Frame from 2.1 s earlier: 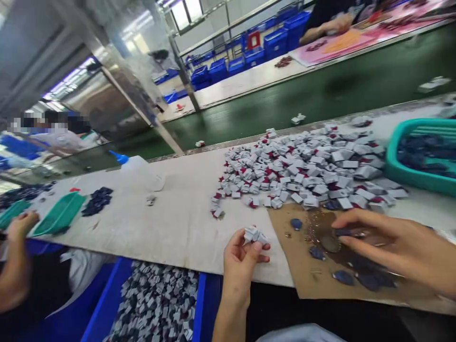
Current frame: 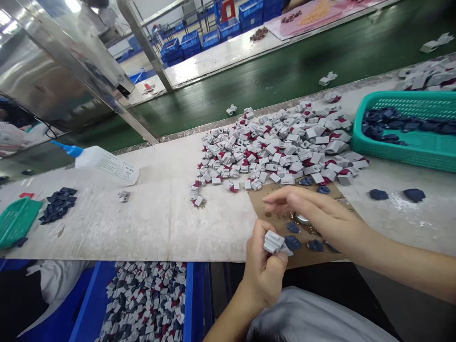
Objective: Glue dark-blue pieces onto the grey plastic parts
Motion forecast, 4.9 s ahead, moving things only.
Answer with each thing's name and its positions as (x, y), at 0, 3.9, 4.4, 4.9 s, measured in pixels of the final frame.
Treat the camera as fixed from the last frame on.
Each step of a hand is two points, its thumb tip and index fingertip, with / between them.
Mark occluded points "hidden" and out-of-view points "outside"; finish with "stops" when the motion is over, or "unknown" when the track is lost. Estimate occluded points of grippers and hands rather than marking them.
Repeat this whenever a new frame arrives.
grey plastic part: hidden (274, 236) (280, 240) (288, 242)
dark-blue plastic piece: hidden (304, 217) (302, 234) (303, 241)
left hand: (286, 247)/(278, 246) (286, 241)/(271, 231) (291, 248)/(275, 235) (297, 251)/(283, 234)
right hand: (279, 201)/(261, 210) (318, 218)/(313, 222) (299, 240)/(296, 241) (299, 247)/(299, 254)

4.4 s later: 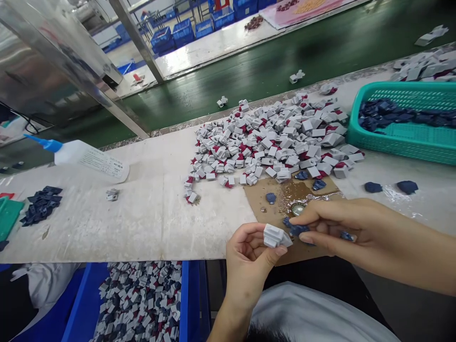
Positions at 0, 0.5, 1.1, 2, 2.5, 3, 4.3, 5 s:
grey plastic part: (276, 237) (285, 238) (285, 249) hidden hidden hidden hidden hidden
dark-blue plastic piece: (299, 230) (301, 237) (300, 257) hidden hidden hidden hidden hidden
grey plastic part: (222, 101) (222, 101) (222, 101) (222, 101) (205, 103) (186, 106) (276, 225) (293, 241)
dark-blue plastic piece: hidden hidden hidden hidden hidden hidden (305, 212) (306, 227)
left hand: (288, 245)/(272, 231) (294, 247)/(280, 230) (267, 237)/(289, 239) unknown
right hand: (297, 236)/(293, 237) (297, 244)/(296, 250) (244, 184)/(237, 217) unknown

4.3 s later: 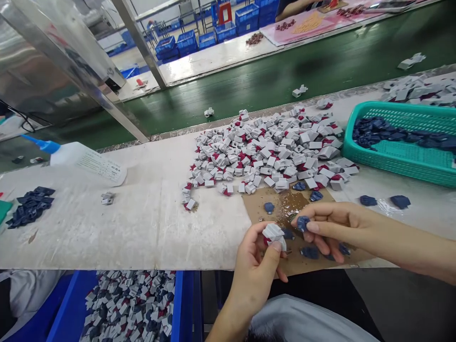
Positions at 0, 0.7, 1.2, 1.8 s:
grey plastic part: (274, 236) (291, 253) (274, 237) (274, 248)
dark-blue plastic piece: (303, 224) (304, 240) (299, 222) (298, 244)
left hand: (285, 239)/(277, 227) (297, 267)/(303, 248) (285, 243)/(274, 234) (292, 260)/(269, 246)
right hand: (300, 228)/(301, 237) (302, 241)/(296, 243) (301, 222)/(316, 229) (297, 250)/(300, 249)

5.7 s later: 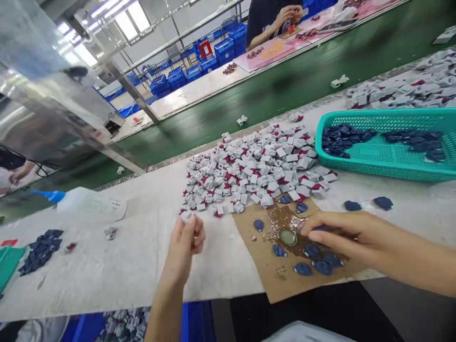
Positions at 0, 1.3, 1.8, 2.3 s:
grey plastic part: (187, 218) (250, 265) (257, 274) (265, 274)
left hand: (196, 214)/(194, 224) (264, 272)/(253, 262) (283, 296)/(255, 268) (282, 278)/(265, 269)

